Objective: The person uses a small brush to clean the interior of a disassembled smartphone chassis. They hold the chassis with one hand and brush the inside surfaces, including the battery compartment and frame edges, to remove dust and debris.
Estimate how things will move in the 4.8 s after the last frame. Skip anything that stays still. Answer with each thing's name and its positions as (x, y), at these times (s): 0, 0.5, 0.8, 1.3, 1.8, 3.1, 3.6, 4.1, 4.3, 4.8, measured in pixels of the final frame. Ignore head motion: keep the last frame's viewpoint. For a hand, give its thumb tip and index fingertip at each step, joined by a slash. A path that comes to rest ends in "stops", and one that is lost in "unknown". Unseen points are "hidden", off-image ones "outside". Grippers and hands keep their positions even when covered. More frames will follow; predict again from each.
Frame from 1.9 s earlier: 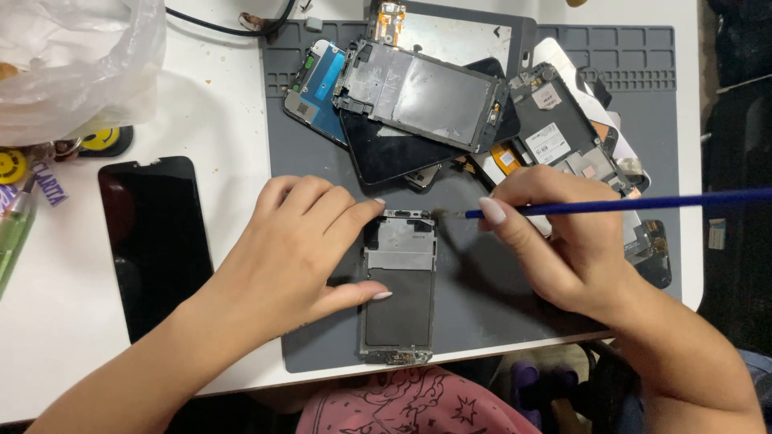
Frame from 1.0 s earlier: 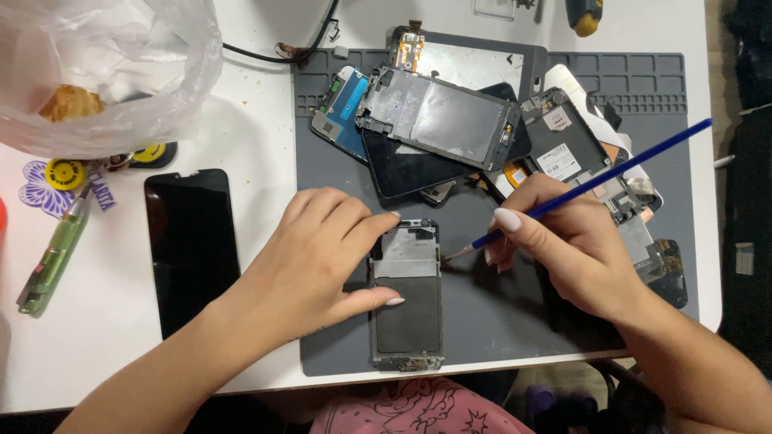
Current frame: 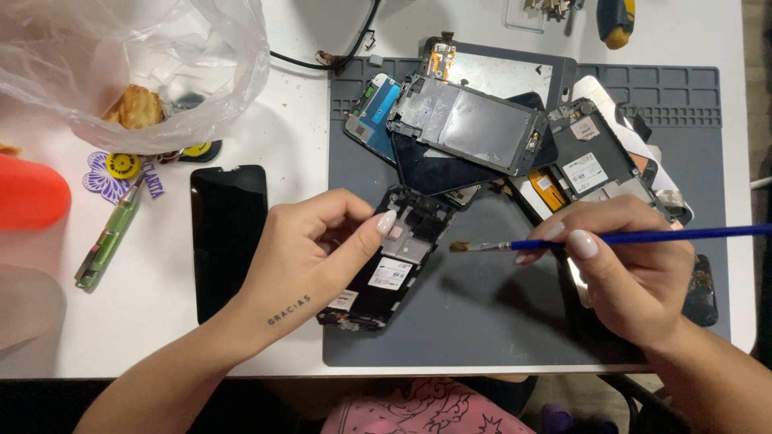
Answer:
blue-handled small brush: (627, 237) (604, 295) (600, 292) (608, 298) (597, 301) (662, 325) (631, 342) (671, 306) (659, 334) (678, 362)
smartphone chassis, gray front and black labeled back: (388, 262) (423, 289) (409, 298) (411, 301) (412, 301) (413, 248) (415, 247) (424, 255) (420, 256) (448, 279)
left hand: (390, 225)/(381, 245) (419, 252)/(427, 260) (418, 264)/(423, 273) (418, 269)/(422, 280) (421, 272)/(423, 280) (391, 267)/(430, 241) (395, 266)/(433, 239) (410, 276)/(447, 252) (415, 270)/(444, 255) (415, 267)/(441, 266)
right hand: (576, 237)/(559, 239) (556, 285)/(530, 265) (556, 285)/(537, 272) (548, 280)/(537, 282) (526, 290)/(513, 278) (634, 334)/(609, 288) (630, 321)/(563, 288) (665, 302)/(638, 276) (628, 340)/(598, 313) (684, 365)/(640, 350)

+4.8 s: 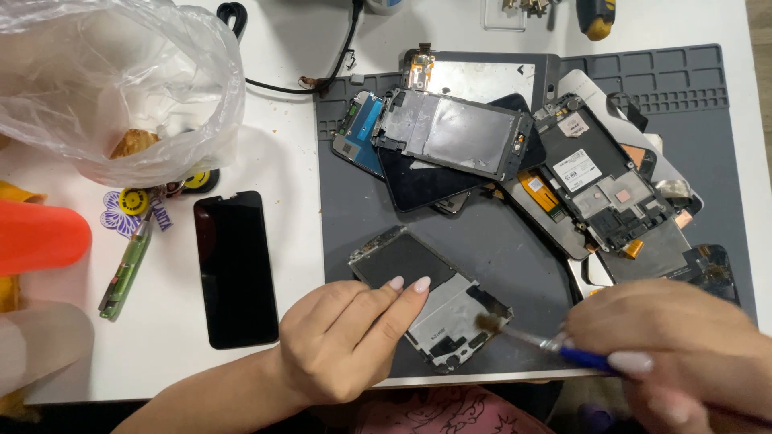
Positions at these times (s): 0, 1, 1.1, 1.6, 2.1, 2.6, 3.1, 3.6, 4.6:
blue-handled small brush: (657, 376) (655, 393) (683, 373) (662, 297) (619, 317) (677, 338) (658, 320) (680, 306) (695, 289)
smartphone chassis, gray front and black labeled back: (429, 297) (422, 293) (420, 292) (393, 278) (425, 273) (427, 279) (422, 278) (415, 276) (412, 272)
left hand: (397, 287)/(422, 284) (389, 282)/(417, 279) (385, 280)/(416, 278) (394, 285)/(396, 270) (407, 288)/(412, 270) (372, 294)/(410, 275) (368, 293)/(402, 275) (364, 289)/(397, 275) (355, 287)/(387, 274)
right hand: (661, 380)/(621, 363) (643, 403)/(598, 362) (704, 365)/(643, 353) (623, 290)/(586, 258) (582, 322)/(550, 288) (660, 335)/(615, 317) (618, 312)/(588, 300) (622, 286)/(605, 282) (593, 266)/(575, 277)

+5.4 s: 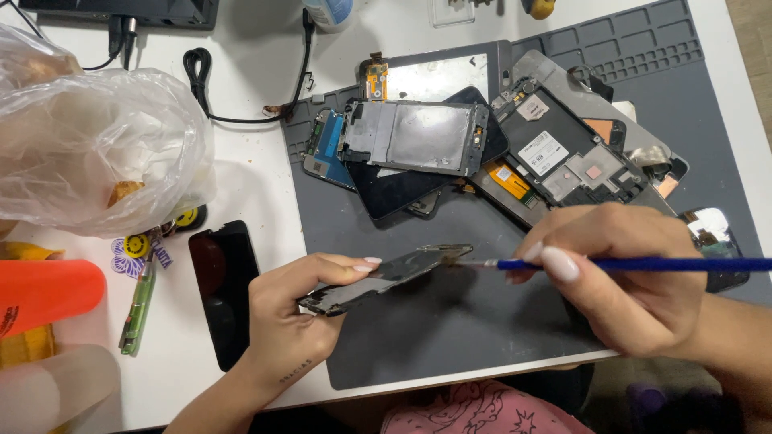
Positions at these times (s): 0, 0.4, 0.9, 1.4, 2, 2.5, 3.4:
blue-handled small brush: (633, 264) (626, 276) (645, 219) (634, 235) (610, 260) (608, 241) (625, 274)
smartphone chassis, gray front and black labeled back: (386, 277) (383, 277) (374, 255) (360, 248) (370, 264) (375, 267) (374, 282)
left hand: (330, 305)/(359, 282) (344, 289)/(358, 282) (355, 268)/(351, 270) (350, 266)/(327, 260) (370, 265)/(362, 258) (368, 269)/(361, 271) (350, 278)/(348, 278)
right hand: (559, 257)/(547, 268) (549, 266)/(533, 269) (524, 219)/(525, 244) (530, 232)/(518, 243) (546, 260)/(524, 253) (512, 242)/(505, 258) (576, 270)/(544, 266)

